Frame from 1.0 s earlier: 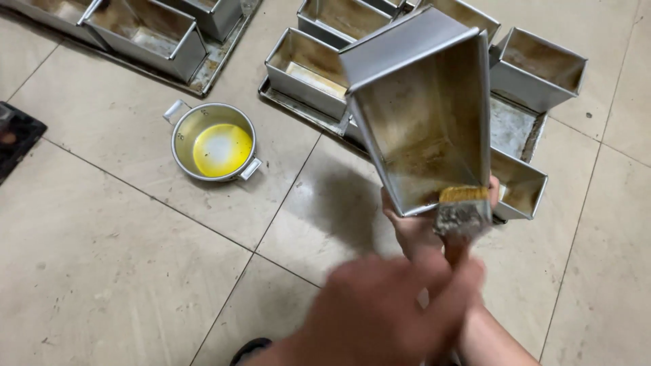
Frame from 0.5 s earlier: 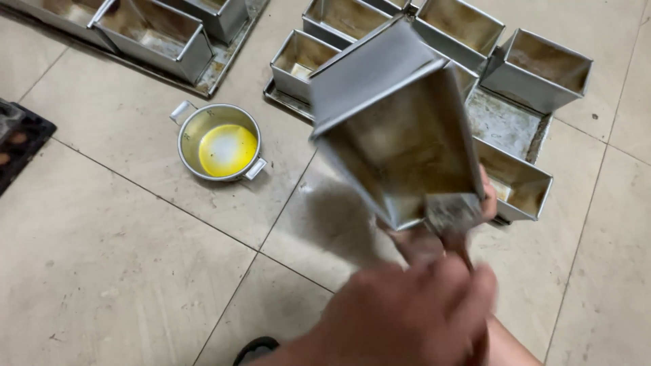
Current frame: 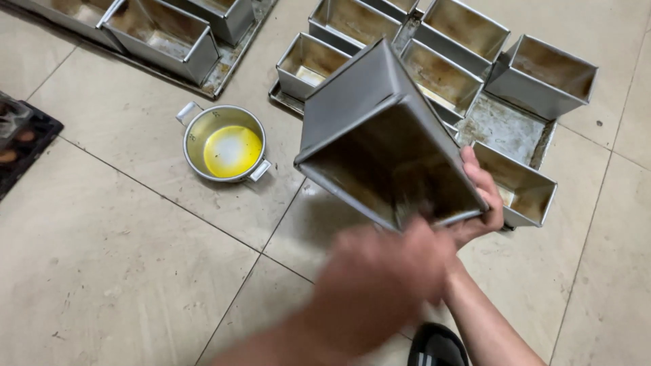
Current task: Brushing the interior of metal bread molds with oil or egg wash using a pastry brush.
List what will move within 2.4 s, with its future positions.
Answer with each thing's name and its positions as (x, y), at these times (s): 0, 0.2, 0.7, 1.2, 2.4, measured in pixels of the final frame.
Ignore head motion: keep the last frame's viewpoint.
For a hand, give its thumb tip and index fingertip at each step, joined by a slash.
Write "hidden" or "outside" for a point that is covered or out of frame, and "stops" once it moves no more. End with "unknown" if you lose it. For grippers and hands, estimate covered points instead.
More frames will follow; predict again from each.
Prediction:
rectangular metal bread mold: (387, 137) (393, 134) (389, 138) (395, 149) (363, 181)
pastry brush: (415, 208) (415, 205) (414, 195) (231, 130) (346, 194)
left hand: (422, 249)/(417, 249) (417, 222)/(420, 217) (421, 234)/(419, 244) (224, 127)/(226, 121) (326, 214)/(344, 196)
right hand: (400, 180)/(477, 192) (429, 187)/(476, 190) (427, 197)/(468, 181) (394, 207)/(457, 160) (384, 231)/(412, 158)

